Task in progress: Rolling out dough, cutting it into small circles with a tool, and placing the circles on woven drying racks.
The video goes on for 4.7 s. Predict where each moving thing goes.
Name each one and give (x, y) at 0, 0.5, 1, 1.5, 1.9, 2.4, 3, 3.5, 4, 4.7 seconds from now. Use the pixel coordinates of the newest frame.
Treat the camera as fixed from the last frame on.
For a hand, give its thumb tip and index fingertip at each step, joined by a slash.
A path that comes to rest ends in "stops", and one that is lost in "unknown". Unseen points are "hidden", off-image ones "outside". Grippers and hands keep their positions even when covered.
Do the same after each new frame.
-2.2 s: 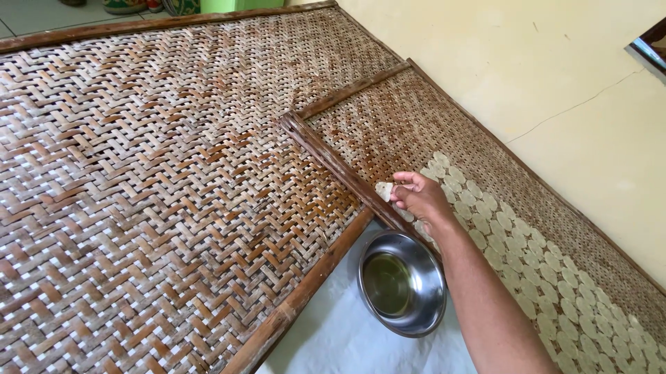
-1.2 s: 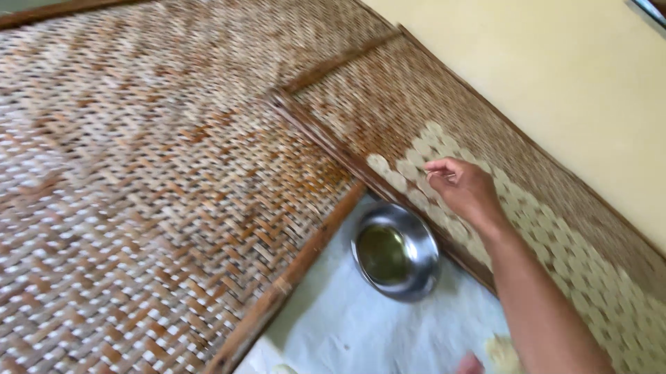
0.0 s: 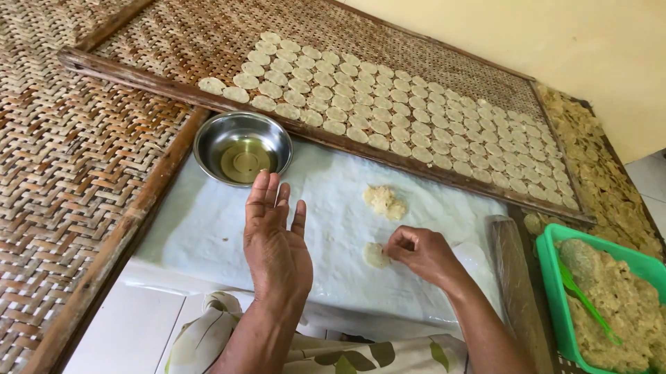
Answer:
thin pale dough circle: (377, 255) (373, 255) (374, 257) (375, 258) (378, 257) (375, 258) (380, 231) (347, 235) (341, 217) (357, 225)
left hand: (281, 204)/(263, 174) (292, 202)/(280, 172) (291, 200)/(286, 175) (297, 201)/(294, 178) (299, 203)/(295, 178) (306, 204)/(304, 181) (328, 227)/(334, 214) (325, 227)/(340, 219) (317, 217)/(322, 192) (321, 218)/(341, 193)
right hand: (388, 250)/(390, 249) (376, 248)/(376, 245) (368, 252)/(374, 246) (379, 247)/(377, 245) (394, 249)/(388, 247) (383, 258)/(386, 254) (385, 236)/(386, 223) (364, 263)/(355, 240) (375, 252)/(365, 235) (384, 228)/(384, 201)

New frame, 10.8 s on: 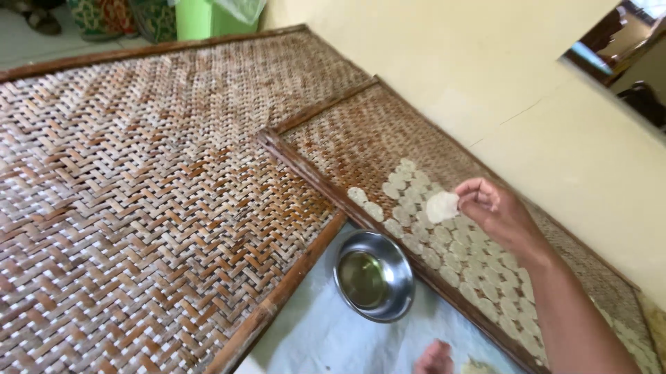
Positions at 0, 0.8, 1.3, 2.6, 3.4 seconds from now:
thin pale dough circle: (441, 207) outside outside outside hidden
left hand: (410, 356)/(417, 340) outside outside outside outside
right hand: (460, 205)/(456, 197) outside outside outside outside

